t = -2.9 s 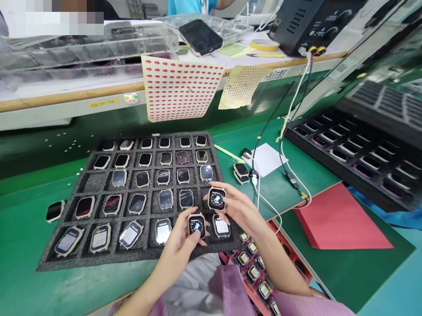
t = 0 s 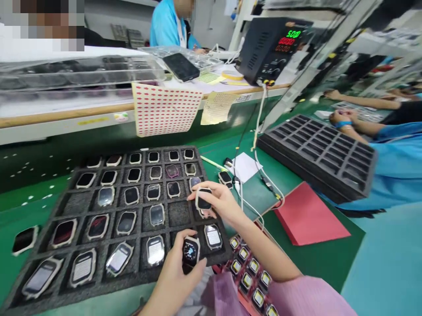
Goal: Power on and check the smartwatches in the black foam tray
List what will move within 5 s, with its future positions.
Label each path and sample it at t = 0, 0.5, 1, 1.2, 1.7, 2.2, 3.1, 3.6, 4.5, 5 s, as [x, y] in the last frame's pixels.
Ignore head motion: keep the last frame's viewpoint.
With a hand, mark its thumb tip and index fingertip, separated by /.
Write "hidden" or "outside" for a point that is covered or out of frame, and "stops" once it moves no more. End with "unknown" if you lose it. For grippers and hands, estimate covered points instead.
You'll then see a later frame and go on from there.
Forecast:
silver square smartwatch: [191, 251] [181, 239] [181, 247] [181, 246] [181, 247] [182, 248] [179, 244] [185, 238] [183, 239] [176, 241]
silver square smartwatch: [204, 198] [200, 204] [200, 216] [200, 219] [200, 221] [199, 221] [200, 222] [203, 213] [203, 218] [187, 205]
left hand: [202, 256]/[195, 233] [192, 240]/[185, 220] [190, 247]/[189, 227] [189, 248]/[189, 228] [191, 250]/[190, 228] [190, 251]/[190, 230] [192, 245]/[187, 225] [185, 240]/[185, 219] [186, 241]/[184, 220] [185, 238]/[183, 223]
right hand: [197, 192]/[192, 189] [207, 204]/[194, 185] [207, 217]/[194, 201] [206, 219]/[192, 203] [205, 222]/[191, 205] [204, 221]/[191, 206] [205, 222]/[191, 205] [207, 214]/[197, 193] [202, 231]/[196, 196] [188, 212]/[182, 196]

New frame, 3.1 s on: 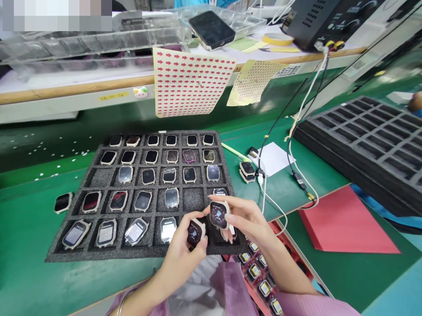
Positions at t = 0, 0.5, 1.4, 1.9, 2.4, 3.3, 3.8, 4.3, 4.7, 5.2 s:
silver square smartwatch: [219, 214] [222, 204] [223, 210] [205, 194] [198, 189] [195, 198] [194, 203] stops
silver square smartwatch: [171, 197] [171, 197] [171, 197] [171, 197] [171, 197] [171, 197] [171, 197] [172, 213] [167, 183] [160, 178]
silver square smartwatch: [142, 200] [142, 200] [142, 200] [142, 200] [142, 200] [142, 200] [142, 200] [151, 207] [132, 189] [130, 189]
left hand: [207, 235]/[204, 214] [201, 229]/[202, 208] [202, 229]/[200, 208] [202, 227]/[200, 211] [203, 227]/[199, 209] [142, 246]/[135, 245] [156, 272]/[152, 269] [154, 212]/[149, 206] [140, 187]/[141, 187] [144, 189]/[145, 177]
right hand: [225, 215]/[211, 195] [228, 207]/[218, 183] [220, 224]/[216, 186] [205, 201]/[200, 184] [199, 197]/[193, 180] [178, 186]/[182, 186] [187, 200]/[184, 200] [168, 215]/[168, 214] [156, 185]/[156, 182] [163, 176]/[152, 164]

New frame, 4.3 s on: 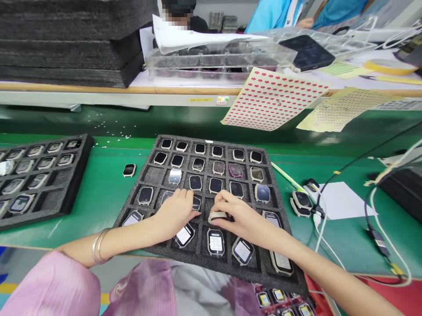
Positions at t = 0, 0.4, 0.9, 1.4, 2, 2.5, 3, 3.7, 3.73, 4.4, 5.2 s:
silver square smartwatch: [218, 216] [227, 187] [222, 179] [219, 187] [214, 192] [216, 192] [219, 191] stops
silver square smartwatch: [195, 203] [193, 181] [192, 180] [192, 187] [192, 190] [192, 191] [192, 188] [191, 188] [191, 188] [194, 181] [195, 183]
left hand: [196, 209]/[193, 202] [200, 182]/[197, 182] [203, 185]/[202, 175] [199, 197]/[203, 178] [200, 199]/[208, 183] [200, 201]/[208, 185] [199, 199]/[207, 181] [199, 198]/[206, 181] [199, 198]/[206, 180] [197, 193]/[202, 173] [198, 193]/[204, 178]
right hand: [213, 216]/[213, 216] [218, 185]/[215, 182] [227, 180]/[215, 166] [226, 188]/[212, 173] [219, 195]/[205, 182] [221, 196]/[207, 182] [223, 196]/[209, 181] [224, 195]/[210, 178] [224, 195]/[210, 178] [222, 189]/[212, 176] [218, 194]/[212, 174]

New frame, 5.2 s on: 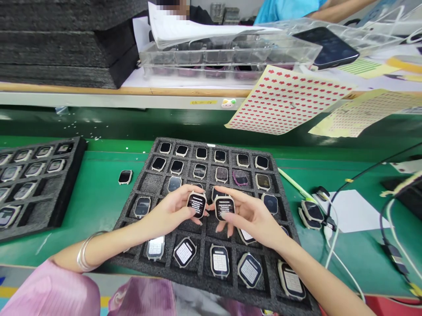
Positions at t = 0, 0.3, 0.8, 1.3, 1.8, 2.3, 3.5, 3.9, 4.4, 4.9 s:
silver square smartwatch: [224, 208] [221, 215] [217, 219] [213, 221] [210, 222] stops
silver square smartwatch: [196, 205] [195, 207] [192, 212] [185, 213] [176, 222] stops
silver square smartwatch: hidden hidden hidden hidden [164, 210] [163, 220] [183, 200] stops
silver square smartwatch: [142, 206] [142, 206] [142, 206] [142, 206] [142, 210] [142, 214] [161, 196] [159, 201] [157, 201] [156, 198]
left hand: [199, 210]/[205, 192] [199, 212]/[205, 193] [203, 211]/[203, 200] [195, 229]/[197, 198] [163, 209]/[158, 207] [149, 212]/[145, 211] [171, 203]/[172, 180] [169, 206]/[173, 186] [168, 208]/[172, 190] [165, 205]/[170, 187]
right hand: [221, 212]/[214, 186] [221, 228]/[210, 197] [221, 223]/[212, 202] [215, 214]/[206, 199] [174, 201]/[171, 207] [158, 225]/[160, 222] [189, 201]/[176, 185] [186, 203]/[175, 187] stops

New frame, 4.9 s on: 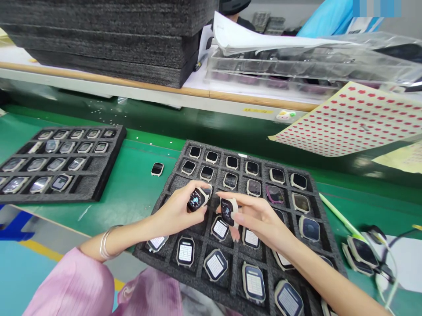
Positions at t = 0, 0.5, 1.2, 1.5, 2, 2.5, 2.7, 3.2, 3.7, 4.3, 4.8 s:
silver square smartwatch: [228, 211] [227, 210] [224, 207] [226, 205] [227, 208] [214, 210] [197, 220] stops
silver square smartwatch: [197, 199] [197, 201] [197, 195] [200, 196] [200, 195] [186, 190] [181, 192] [175, 195] [172, 205] [179, 205] [179, 205]
silver square smartwatch: [227, 199] [227, 199] [227, 199] [227, 199] [227, 199] [227, 199] [227, 199] [226, 201] [240, 206] [248, 198] [247, 204]
silver square smartwatch: [206, 189] [206, 189] [206, 189] [206, 189] [206, 189] [206, 189] [206, 189] [206, 189] [206, 189] [215, 189] [216, 190]
left hand: [203, 208]/[209, 191] [203, 209]/[209, 192] [207, 205]/[208, 182] [202, 198]/[205, 186] [203, 202]/[205, 189] [194, 195]/[195, 180] [193, 193]/[194, 182] [190, 196]/[189, 186] [180, 213]/[179, 196] [225, 191]/[215, 189] [231, 192]/[229, 180]
right hand: [232, 214]/[217, 195] [229, 212]/[215, 193] [230, 208]/[215, 190] [230, 207]/[217, 185] [227, 206]/[218, 188] [212, 223]/[205, 194] [201, 232]/[190, 204] [226, 200]/[223, 197] [234, 201]/[236, 201] [250, 205]/[241, 180] [256, 205]/[238, 185]

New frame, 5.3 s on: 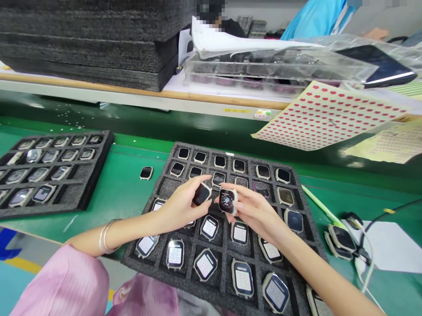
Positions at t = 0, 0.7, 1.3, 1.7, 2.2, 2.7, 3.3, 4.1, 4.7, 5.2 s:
silver square smartwatch: [228, 201] [230, 206] [232, 207] [232, 205] [231, 207] [230, 201] [229, 200] [230, 207] [234, 209] [234, 210]
left hand: [210, 201]/[212, 177] [210, 206]/[216, 189] [207, 205]/[215, 189] [207, 207]/[215, 191] [210, 206]/[213, 181] [207, 199]/[213, 184] [210, 205]/[212, 185] [208, 209]/[214, 193] stops
right hand: [233, 202]/[221, 184] [235, 206]/[221, 189] [236, 208]/[223, 192] [235, 205]/[223, 189] [236, 205]/[222, 188] [232, 201]/[222, 185] [230, 203]/[223, 182] [233, 209]/[221, 189] [236, 212]/[222, 191] [237, 213]/[225, 191]

